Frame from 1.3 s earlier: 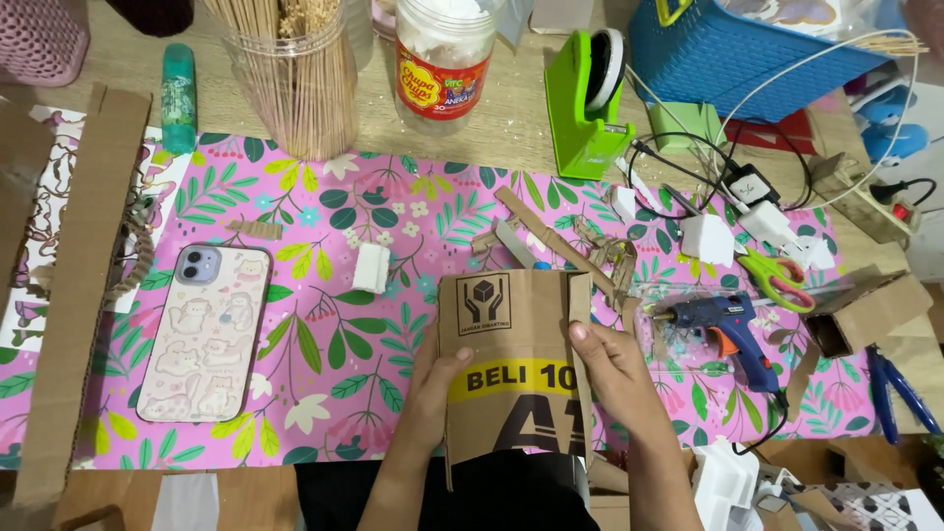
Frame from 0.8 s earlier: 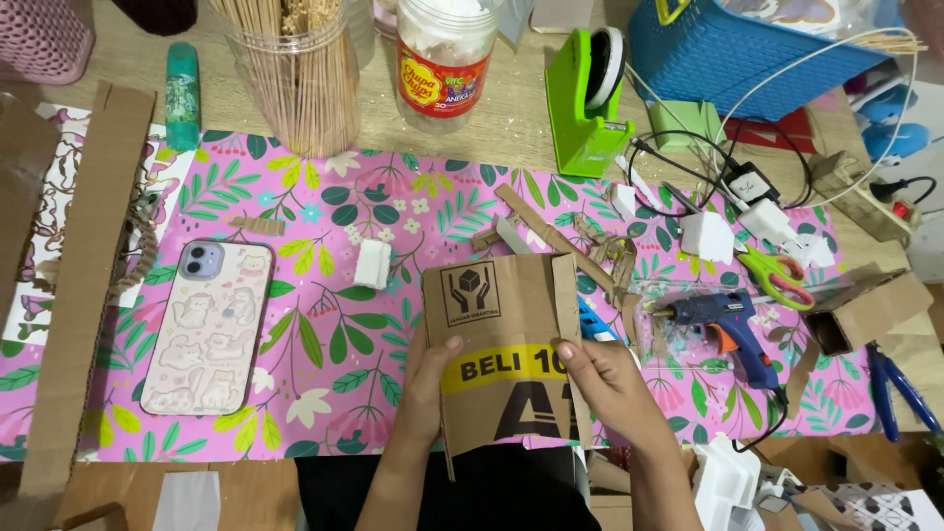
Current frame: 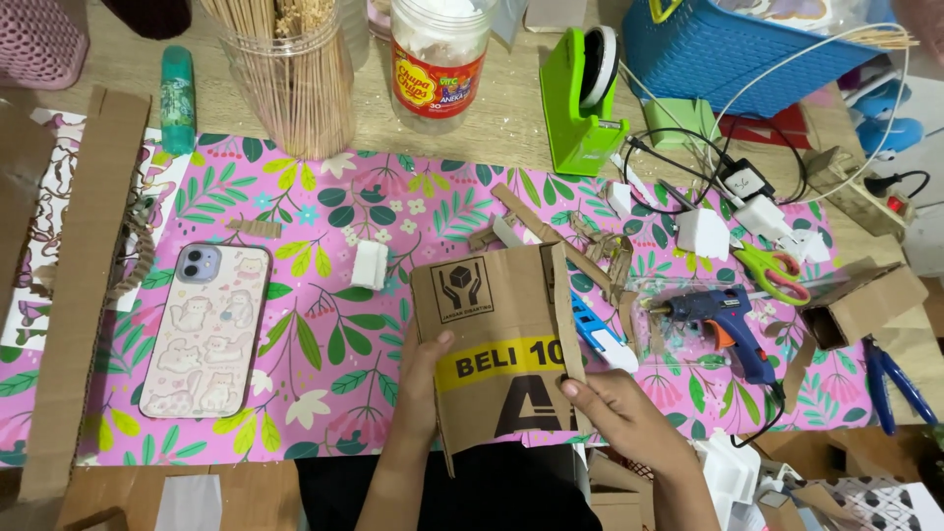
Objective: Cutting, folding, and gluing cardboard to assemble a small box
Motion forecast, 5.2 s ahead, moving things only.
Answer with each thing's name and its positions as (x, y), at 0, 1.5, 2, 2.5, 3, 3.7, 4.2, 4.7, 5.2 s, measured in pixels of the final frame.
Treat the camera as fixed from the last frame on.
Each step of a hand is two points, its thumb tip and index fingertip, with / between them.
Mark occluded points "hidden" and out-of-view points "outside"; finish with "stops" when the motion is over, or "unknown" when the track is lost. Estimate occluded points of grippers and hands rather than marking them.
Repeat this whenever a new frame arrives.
cardboard piece printed BELI 10: (499, 350) (504, 343) (423, 426) (371, 470) (437, 417) (491, 401) (553, 434) (577, 427) (573, 431)
small white foam block: (369, 265) (369, 265) (369, 265) (368, 264) (518, 302) (546, 349) (609, 362) (635, 360) (634, 376)
left hand: (448, 336)/(440, 296) (456, 330)/(446, 287) (359, 436)/(334, 390) (297, 488)/(264, 441) (388, 422)/(365, 367) (503, 462)/(424, 411) (584, 523)/(546, 483) (602, 509)/(588, 486) (604, 523)/(577, 499)
right hand: (566, 386)/(609, 413) (579, 383)/(585, 360) (507, 334)/(513, 362) (395, 274)/(349, 255) (537, 305)/(491, 281) (552, 378)/(575, 322) (633, 380)/(620, 313) (640, 407)/(648, 317) (633, 421)/(651, 336)

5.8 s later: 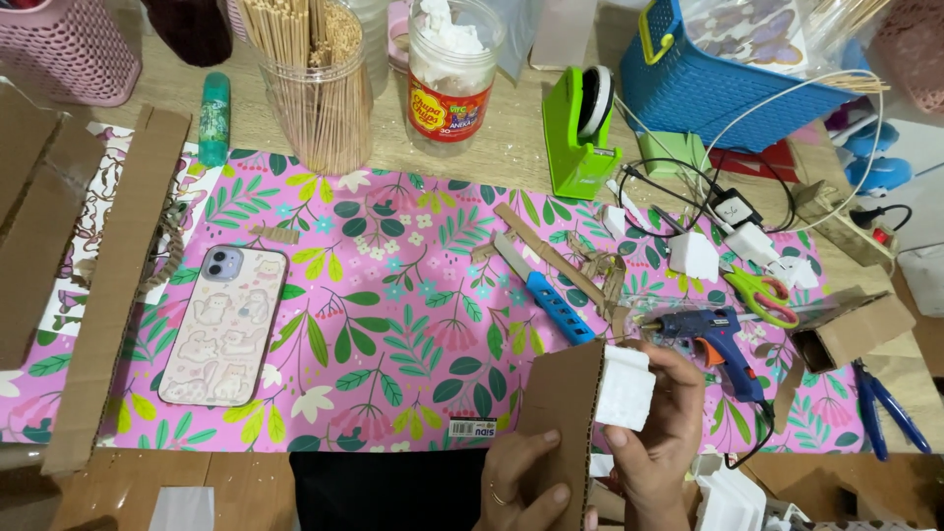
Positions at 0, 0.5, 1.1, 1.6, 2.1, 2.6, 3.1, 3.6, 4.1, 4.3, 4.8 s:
cardboard piece printed BELI 10: (563, 423) (566, 425) (569, 425) (574, 428) (570, 426) (559, 431) (550, 432) (519, 435) (496, 414) (492, 409) (489, 398)
small white foam block: (625, 389) (630, 394) (637, 392) (641, 399) (627, 395) (609, 391) (606, 381) (568, 413) (579, 392) (573, 389) (567, 364)
left hand: (586, 510)/(561, 489) (578, 500)/(564, 491) (569, 494)/(567, 486) (563, 492)/(555, 454) (543, 493)/(543, 475) (577, 516)/(532, 455) (564, 520)/(522, 452) (576, 442)/(507, 406) (530, 486)/(451, 384) (525, 470)/(450, 379) (503, 420)/(449, 371)
right hand: (615, 426)/(652, 354) (621, 430)/(650, 358) (630, 433)/(658, 364) (628, 435)/(666, 369) (612, 429)/(658, 368) (585, 423)/(656, 376) (586, 414)/(654, 367) (541, 441)/(612, 392) (572, 430)/(603, 362) (572, 425)/(593, 355) (576, 398)/(577, 337)

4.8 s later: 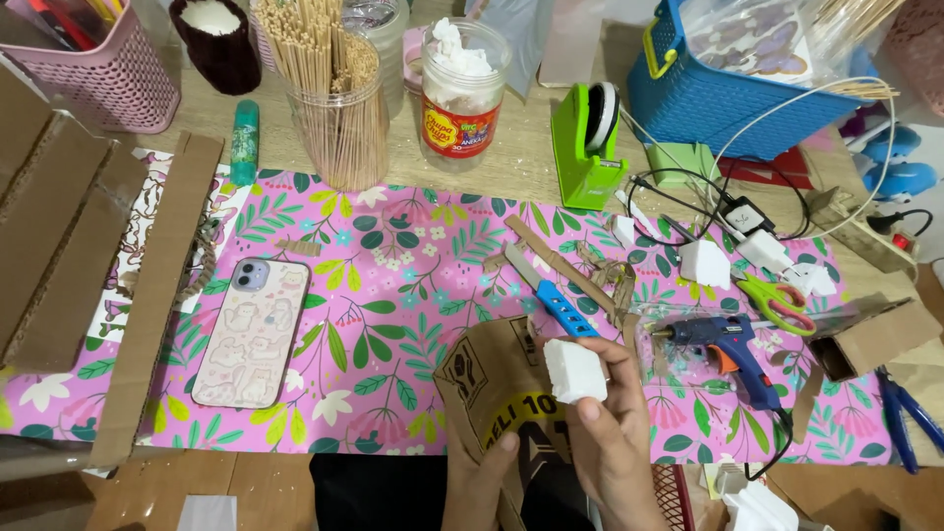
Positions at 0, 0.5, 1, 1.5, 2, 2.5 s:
cardboard piece printed BELI 10: (501, 406) (496, 408) (462, 412) (499, 418) (497, 419) (506, 414)
small white foam block: (575, 370) (576, 368) (533, 331) hidden hidden hidden
left hand: (515, 427)/(463, 380) (494, 422)/(444, 383) (441, 411)/(409, 384) (494, 426)/(469, 374) (454, 417)/(464, 380) (455, 409)/(457, 378)
right hand: (584, 403)/(585, 345) (579, 401)/(589, 340) (540, 359)/(548, 304) (527, 407)/(524, 336) (635, 367)/(631, 317) (732, 377)/(754, 345)

